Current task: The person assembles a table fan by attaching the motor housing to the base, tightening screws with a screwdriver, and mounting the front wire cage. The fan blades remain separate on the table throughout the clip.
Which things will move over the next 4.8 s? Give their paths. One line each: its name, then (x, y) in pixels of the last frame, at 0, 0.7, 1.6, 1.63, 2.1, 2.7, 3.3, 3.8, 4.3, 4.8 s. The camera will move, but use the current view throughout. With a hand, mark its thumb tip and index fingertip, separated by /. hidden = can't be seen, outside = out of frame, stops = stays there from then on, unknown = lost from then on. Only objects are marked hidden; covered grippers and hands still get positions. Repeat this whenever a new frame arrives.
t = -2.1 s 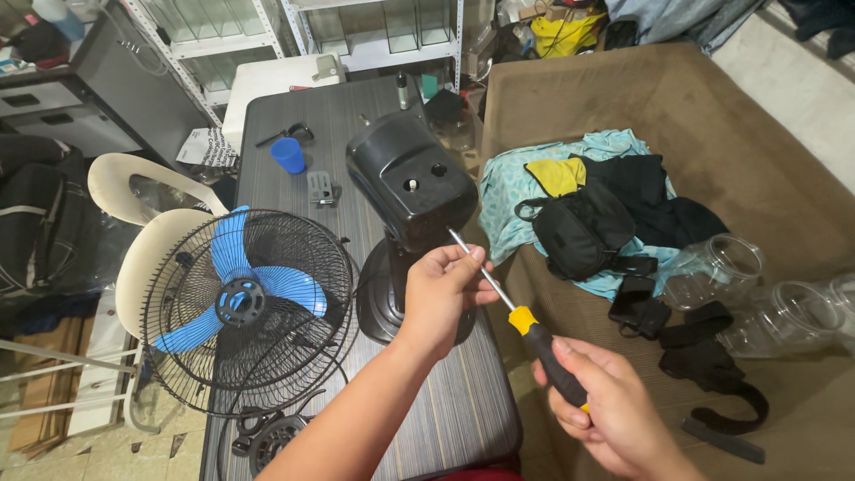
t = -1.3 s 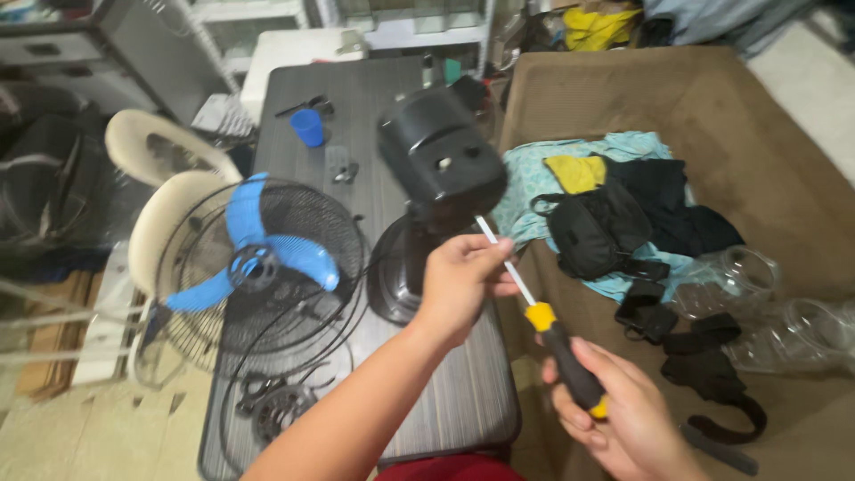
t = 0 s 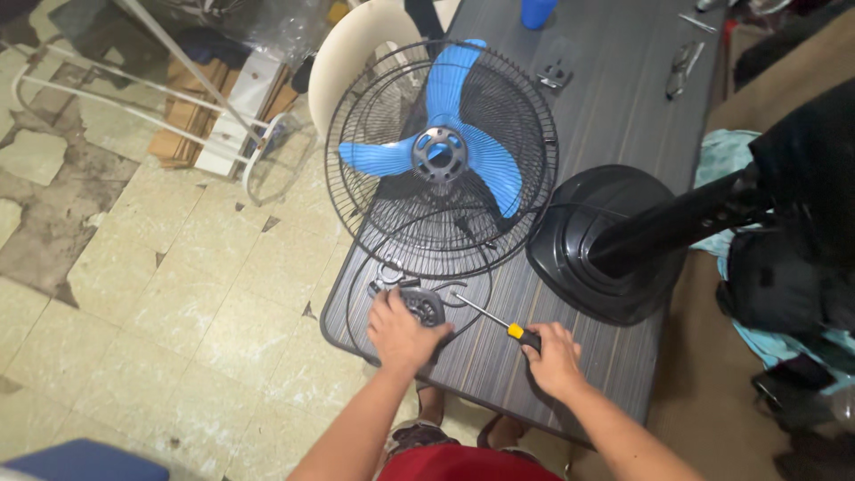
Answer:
yellow and black screwdriver: (514, 330) (546, 344) stops
black fan stand with motor housing: (755, 194) (755, 194) (797, 195) (799, 194) (795, 190) (781, 196) (747, 208) (729, 214) (703, 217) (762, 233)
black vented motor cover: (419, 310) (433, 325) stops
left hand: (448, 327)/(392, 287) (540, 300)/(513, 251) (627, 290)/(606, 233) (635, 288)/(614, 231) (735, 244)/(735, 165) (741, 255)/(755, 198) (730, 283)/(734, 210) (729, 293)/(727, 223) (741, 253)/(706, 186) (836, 154)/(758, 115)
right hand: (524, 349)/(530, 329) (681, 225)/(726, 211) (711, 242)/(711, 203) (714, 244)/(713, 204) (693, 236)/(734, 210) (704, 258)/(717, 229) (690, 257)/(718, 222) (673, 250)/(681, 235) (739, 259)/(745, 221) outside

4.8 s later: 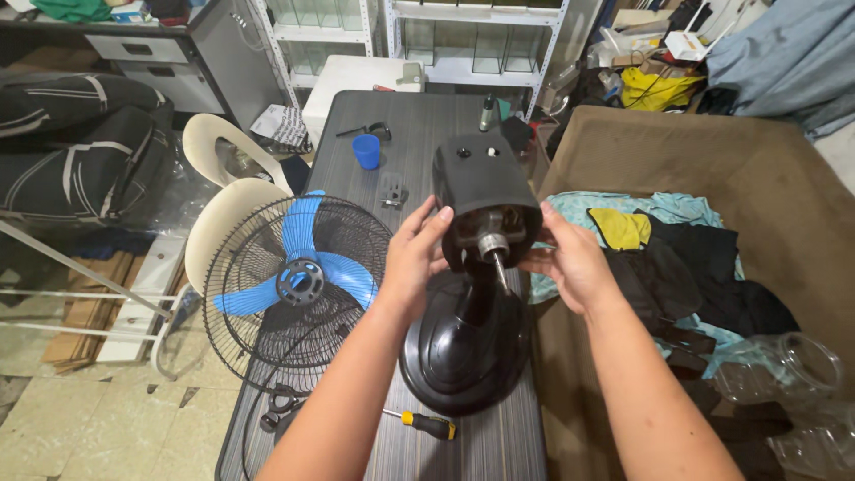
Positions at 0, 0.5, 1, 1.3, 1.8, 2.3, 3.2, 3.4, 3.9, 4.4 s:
black vented motor cover: (304, 441) (301, 444) (298, 446) (306, 442) (321, 353) (510, 285) (501, 244) (501, 241) stops
left hand: (444, 213)/(433, 199) (407, 232)/(399, 216) (284, 448)/(263, 441) (297, 457)/(279, 446) (299, 363)/(294, 354) (453, 280)/(445, 265) (455, 248)/(443, 228) (453, 246)/(443, 224) (458, 246)/(448, 212) (449, 251)/(441, 207)
right hand: (549, 206)/(521, 219) (561, 227)/(536, 239) (365, 432)/(364, 429) (340, 442)/(348, 429) (370, 357)/(377, 338) (561, 296)/(574, 277) (543, 242)/(550, 224) (540, 235)/(547, 218) stops

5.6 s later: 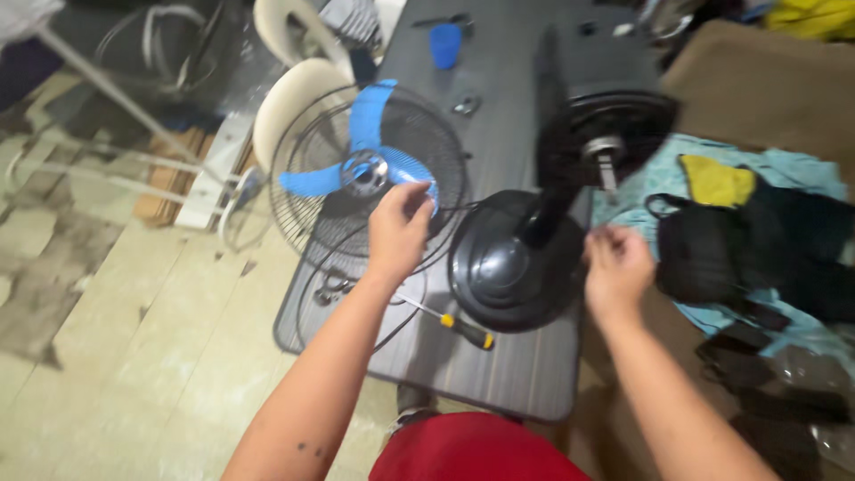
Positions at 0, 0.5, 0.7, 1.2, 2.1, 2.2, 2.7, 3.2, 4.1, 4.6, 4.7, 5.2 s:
yellow and black screwdriver: (448, 321) (448, 321) (448, 321) (473, 337) (518, 319) (540, 327) (574, 330) (573, 338) (562, 303) (568, 295) (567, 290) (562, 291)
small metal screw: hidden hidden hidden hidden (484, 205) (512, 210) (567, 178) (563, 186) (575, 169) (583, 164) (584, 159) (576, 158)
left hand: (430, 204)/(424, 186) (332, 318)/(333, 314) (341, 317)/(339, 312) (347, 311)/(346, 309) (464, 213)/(478, 212) (494, 203)/(510, 202) (552, 186)/(568, 189) (555, 188)/(570, 189) (566, 180)/(579, 188) (579, 208)/(592, 212) (579, 204)/(586, 213) (576, 212)/(586, 205)
right hand: (592, 231)/(595, 233) (402, 317)/(403, 311) (399, 316)/(401, 311) (444, 328)/(447, 311) (523, 332)/(530, 314) (547, 346)/(556, 325) (591, 362)/(604, 340) (621, 376)/(587, 360) (585, 369)/(588, 319) (624, 344)/(565, 314) (619, 343)/(561, 318) (606, 339)/(556, 309)

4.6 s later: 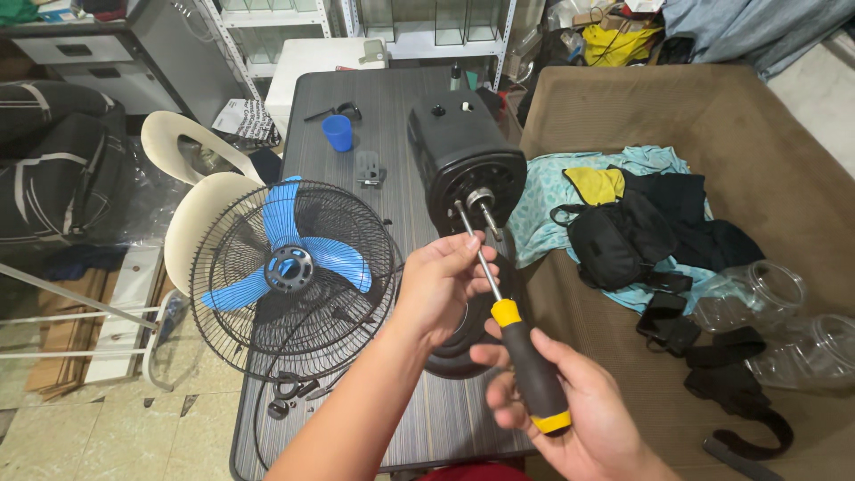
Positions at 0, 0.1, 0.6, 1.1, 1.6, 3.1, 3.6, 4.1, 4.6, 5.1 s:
yellow and black screwdriver: (505, 313) (501, 309) (495, 312) (495, 314) (490, 310) (487, 304) (480, 307) (506, 305) (495, 311) (479, 310)
small metal screw: (458, 204) (455, 202) (452, 201) (452, 202) (451, 202) (455, 198) (452, 199) (455, 194) (442, 196) (434, 195)
left hand: (471, 238)/(484, 238) (470, 235)/(479, 240) (470, 243)/(477, 234) (473, 233)/(480, 239) (478, 231)/(476, 243) (463, 229)/(471, 235) (466, 226)/(465, 240) (423, 209)/(412, 148) (432, 206)/(449, 124) (428, 212)/(448, 126)
right hand: (542, 334)/(493, 328) (535, 335)/(488, 332) (528, 336)/(485, 327) (511, 331)/(481, 329) (501, 323)/(481, 318) (499, 335)/(469, 320) (502, 338)/(466, 337) (518, 371)/(515, 325) (504, 367)/(533, 338) (482, 361)/(513, 336)

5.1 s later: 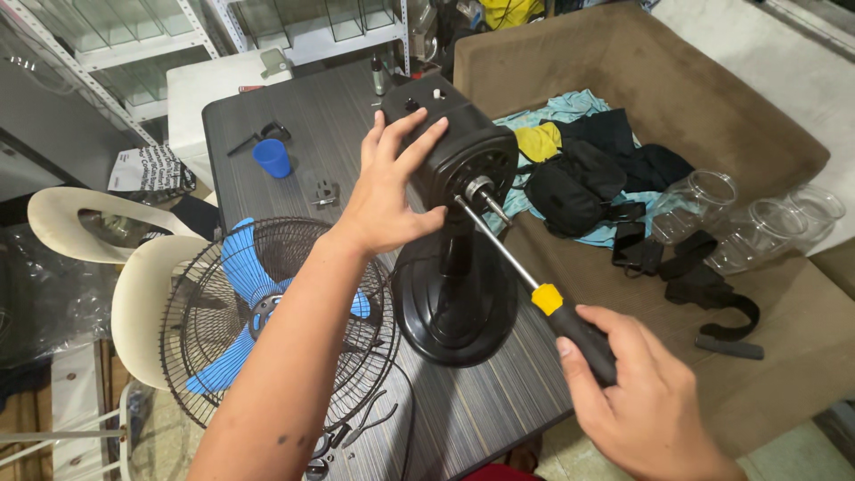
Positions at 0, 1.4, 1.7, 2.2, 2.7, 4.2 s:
yellow and black screwdriver: (546, 298) (532, 306) (541, 296) (529, 302) (527, 299) (540, 333)
left hand: (442, 217)/(444, 126) (435, 213)/(433, 120) (439, 218)/(428, 124) (458, 229)/(451, 225) (464, 219)/(474, 223) (443, 217)/(460, 216)
right hand: (566, 345)/(586, 312) (542, 354)/(560, 321) (554, 342)/(571, 308) (575, 316)/(533, 350) (550, 368)/(568, 297) (578, 383)/(550, 335)

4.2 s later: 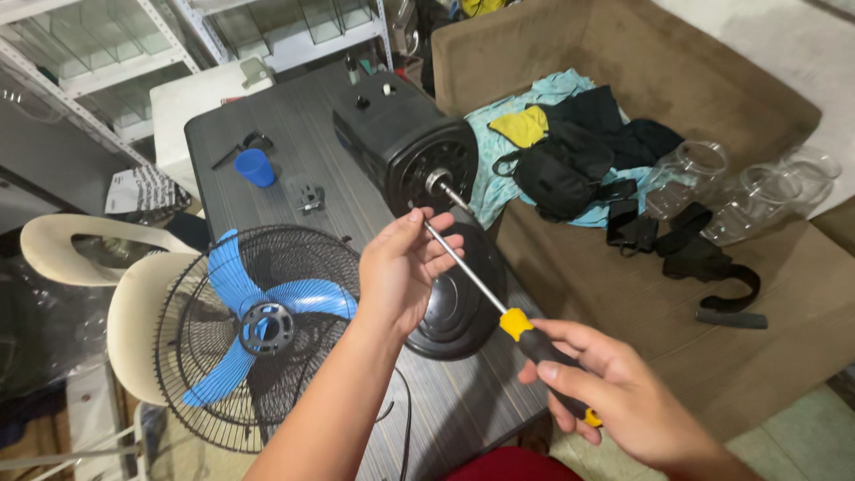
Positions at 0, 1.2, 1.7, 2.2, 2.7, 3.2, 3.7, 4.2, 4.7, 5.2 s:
yellow and black screwdriver: (514, 322) (518, 107) (523, 110) (525, 111) (519, 122) (558, 140) (537, 332) (525, 339) (507, 335) (496, 310)
black fan stand with motor housing: (452, 232) (449, 210) (449, 214) (452, 212) (450, 222) (439, 229) stops
black vented motor cover: (433, 174) (440, 154) (440, 157) (437, 162) (430, 174) (432, 181) stops
small metal screw: (413, 207) hidden hidden hidden hidden hidden (418, 231) (410, 225) (412, 213) (413, 198)
left hand: (409, 214)/(428, 211) (412, 196)/(382, 168) (416, 198)/(385, 172) (418, 192)/(390, 175) (410, 199)/(382, 179) (386, 244)/(380, 222) (399, 234)/(417, 225) (400, 227)/(418, 222) (406, 219)/(426, 215) (409, 212)/(430, 212)
right hand: (553, 370)/(526, 323) (477, 144)/(495, 138) (478, 148)/(498, 144) (477, 150)/(502, 146) (472, 161)/(497, 156) (521, 168)/(533, 167) (557, 360)/(544, 325) (543, 369)/(531, 334) (531, 380)/(519, 337) (523, 357)/(516, 310)

